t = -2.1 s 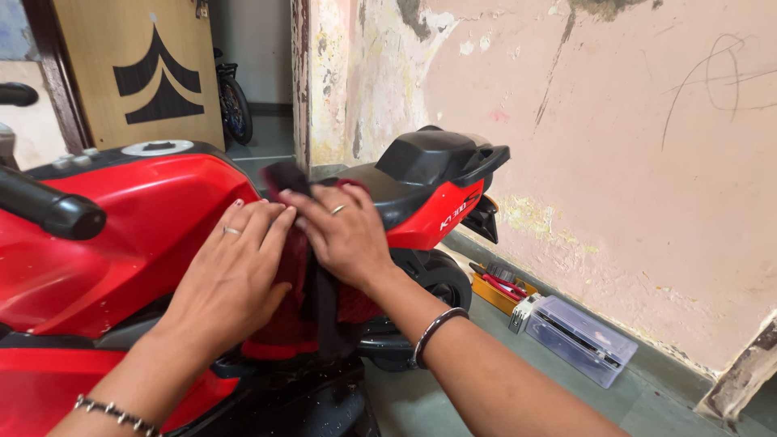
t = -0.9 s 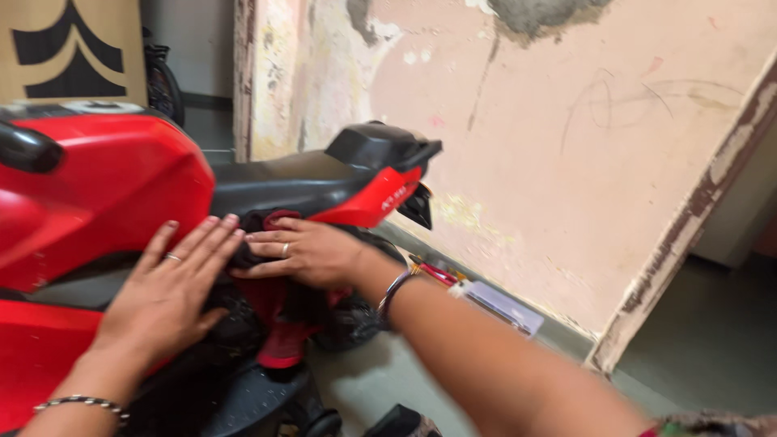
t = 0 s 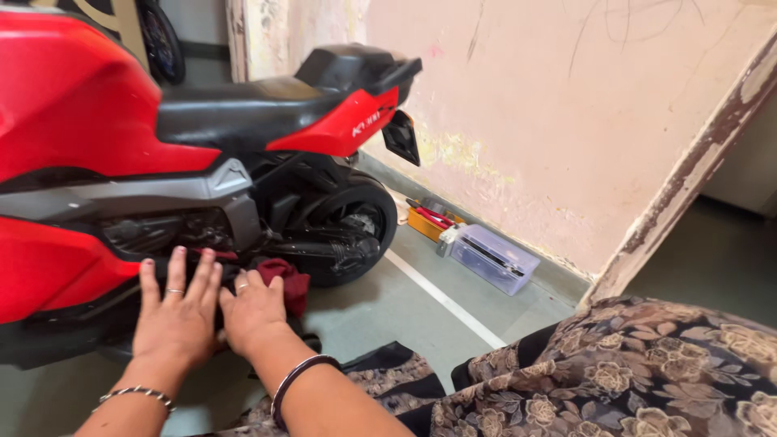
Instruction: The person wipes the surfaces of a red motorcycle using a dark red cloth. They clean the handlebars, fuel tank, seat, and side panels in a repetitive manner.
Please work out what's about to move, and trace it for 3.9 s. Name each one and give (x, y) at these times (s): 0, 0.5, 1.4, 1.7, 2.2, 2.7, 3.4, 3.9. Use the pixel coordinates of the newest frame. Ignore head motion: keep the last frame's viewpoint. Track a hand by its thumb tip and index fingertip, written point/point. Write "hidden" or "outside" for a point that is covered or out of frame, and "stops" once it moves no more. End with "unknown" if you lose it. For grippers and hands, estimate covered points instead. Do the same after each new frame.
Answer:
dark red and black cloth: (270, 285) (251, 277) (242, 308) (248, 314) (51, 235) (138, 284) (214, 286) outside
left hand: (230, 334)/(215, 261) (218, 346)/(214, 260) (233, 365)/(196, 263) (193, 368)/(167, 272) (60, 332)/(13, 213) (116, 384)/(95, 308) (4, 309)/(8, 236) outside
right hand: (230, 333)/(227, 291) (242, 301)/(233, 273) (222, 339)/(217, 320) (189, 343)/(188, 318) (47, 316)/(21, 252) (148, 343)/(121, 316) (155, 263)/(154, 249) outside

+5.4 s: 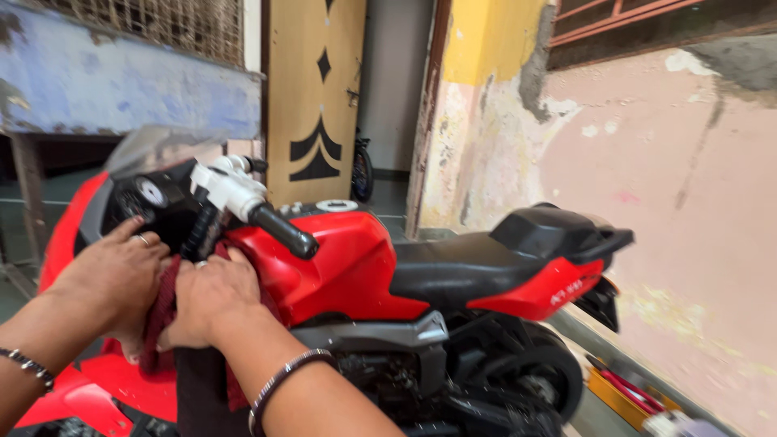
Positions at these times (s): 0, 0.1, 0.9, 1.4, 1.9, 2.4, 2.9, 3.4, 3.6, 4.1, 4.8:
dark red and black cloth: (194, 334) (193, 333) (193, 325) (202, 326) (105, 295) (102, 260) (137, 265) (128, 279) (107, 279) (156, 345) (234, 267)
left hand: (126, 361)/(164, 261) (126, 363)/(166, 270) (142, 362)/(178, 267) (137, 342)/(163, 274) (101, 170)/(121, 181) (55, 183)/(110, 186) (58, 191)/(113, 197) (79, 203)/(102, 195) (82, 204)/(103, 194) (91, 234)/(56, 218) (176, 198)/(209, 214)
right hand: (158, 352)/(193, 274) (160, 352)/(193, 277) (167, 347)/(200, 285) (171, 332)/(189, 285) (55, 245)/(148, 184) (80, 249)/(116, 198) (147, 194)/(157, 183) (151, 197)/(159, 180) (104, 248)/(151, 217) (167, 358)/(127, 326) (194, 216)/(206, 175)

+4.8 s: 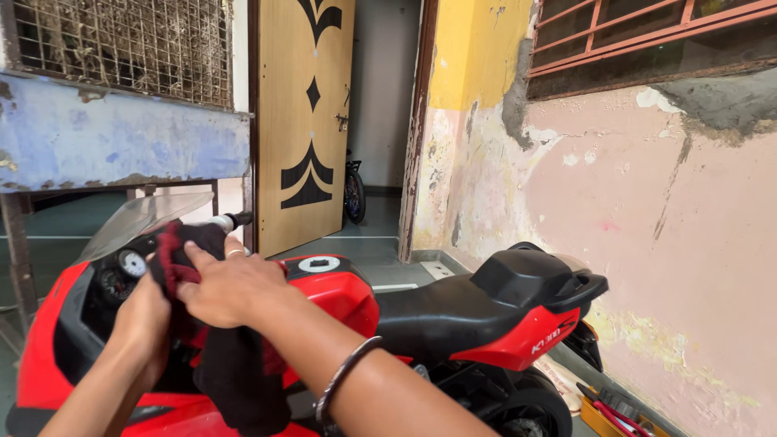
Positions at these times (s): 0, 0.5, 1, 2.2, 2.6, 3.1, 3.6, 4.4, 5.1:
dark red and black cloth: (218, 328) (202, 296) (206, 321) (302, 286) (326, 298) (325, 300) (309, 281) (250, 255) (209, 239)
left hand: (163, 259)/(196, 269) (163, 269)/(197, 293) (183, 282)/(179, 275) (255, 248)/(246, 226) (284, 230)/(244, 235) (308, 226)/(271, 215) (307, 218)/(270, 207) (238, 246)/(184, 218) (228, 253)/(167, 221)
right hand: (179, 283)/(192, 236) (171, 258)/(213, 243) (200, 279)/(195, 260) (252, 265)/(257, 262) (263, 315)/(261, 290) (277, 291)/(274, 272) (275, 257)/(293, 247) (222, 217)/(217, 237) (176, 219)/(189, 227)

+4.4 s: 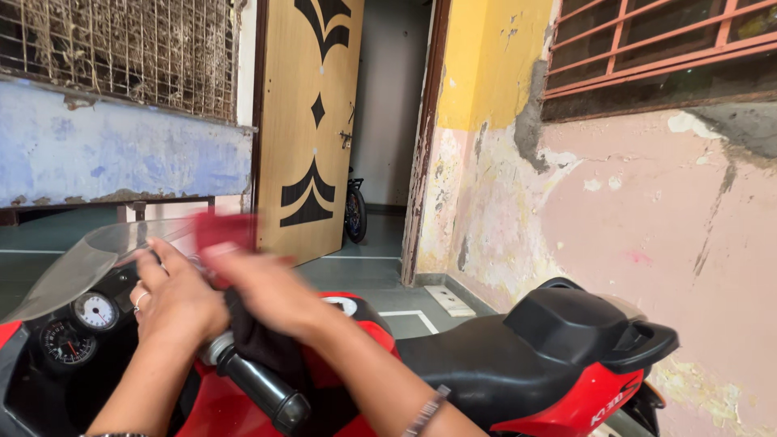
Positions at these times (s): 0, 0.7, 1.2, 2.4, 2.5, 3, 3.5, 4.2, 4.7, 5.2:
dark red and black cloth: (249, 297) (200, 270) (183, 261) (234, 293) (241, 290) (194, 314) (178, 314) (222, 300) (196, 253) (224, 263)
left hand: (233, 284)/(170, 249) (222, 292)/(149, 253) (176, 267)/(127, 267) (63, 292)/(138, 268) (59, 294)/(137, 272) (104, 296)/(141, 284) (141, 289)/(153, 289) (201, 293)/(196, 270) (191, 277)/(186, 280) (185, 279)/(185, 267)
right hand: (216, 253)/(209, 275) (162, 249)/(176, 256) (172, 259)/(180, 257) (120, 287)/(167, 247) (124, 289)/(167, 252) (109, 290)/(123, 256) (170, 378)/(164, 308) (180, 259)/(184, 239) (181, 234)/(189, 231) (220, 287)/(216, 256)

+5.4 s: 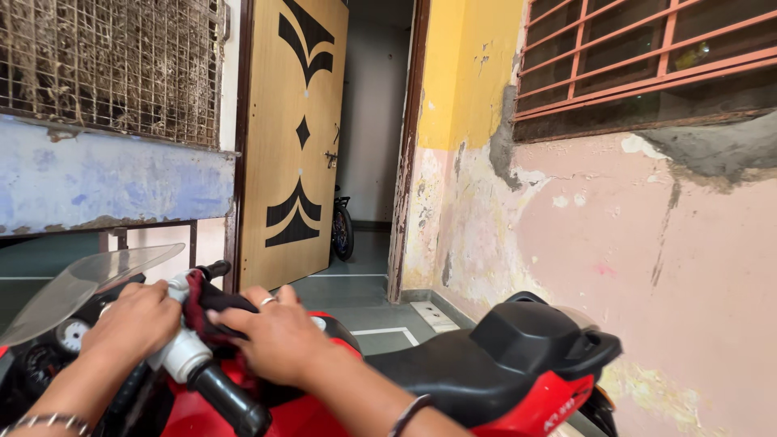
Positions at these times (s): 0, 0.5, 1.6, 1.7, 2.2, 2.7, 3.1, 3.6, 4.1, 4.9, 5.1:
dark red and black cloth: (231, 318) (330, 336) (293, 368) (302, 366) (313, 382) (318, 370) (309, 370) (307, 365) (304, 342) (299, 344) (305, 356)
left hand: (167, 302)/(165, 290) (256, 290)/(250, 283) (239, 315)/(237, 304) (241, 314)/(244, 303) (229, 336)/(285, 315) (231, 339)/(275, 327) (229, 337)/(270, 302) (237, 335)/(267, 294) (236, 325)/(247, 277) (242, 295)/(251, 275) (238, 285)/(245, 278)
right hand: (233, 345)/(210, 321) (274, 296)/(289, 261) (266, 332)/(260, 316) (285, 325)/(279, 311) (328, 313)/(334, 305) (295, 311)/(340, 310) (291, 323)/(334, 307) (283, 323)/(320, 303) (255, 347)/(260, 328) (245, 334)/(254, 324) (249, 372)/(243, 346)

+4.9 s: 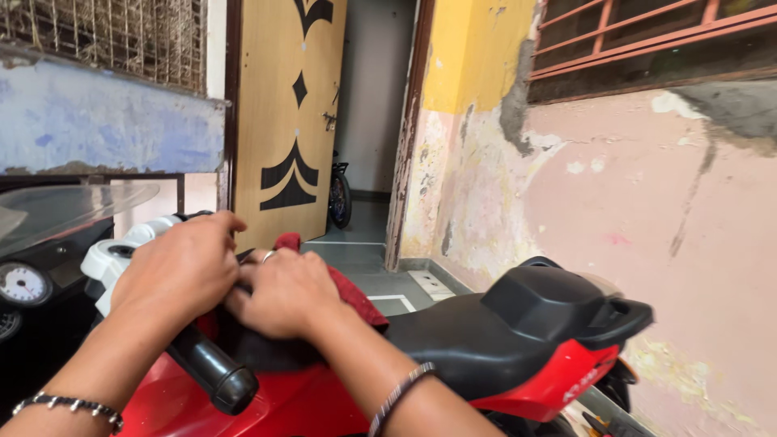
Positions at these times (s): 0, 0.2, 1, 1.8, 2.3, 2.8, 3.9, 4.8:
dark red and black cloth: (291, 310) (298, 323) (460, 361) (439, 346) (487, 354) outside outside outside
left hand: (224, 250)/(234, 228) (218, 236)/(228, 230) (433, 307)/(409, 291) (448, 299)/(415, 257) (486, 386)/(473, 333) outside outside/(541, 395) outside/(551, 395)
right hand: (227, 295)/(240, 285) (228, 339)/(221, 308) (437, 338)/(442, 313) (400, 320)/(396, 309) (472, 388)/(462, 360) outside outside/(581, 428) (582, 426)/(569, 419)

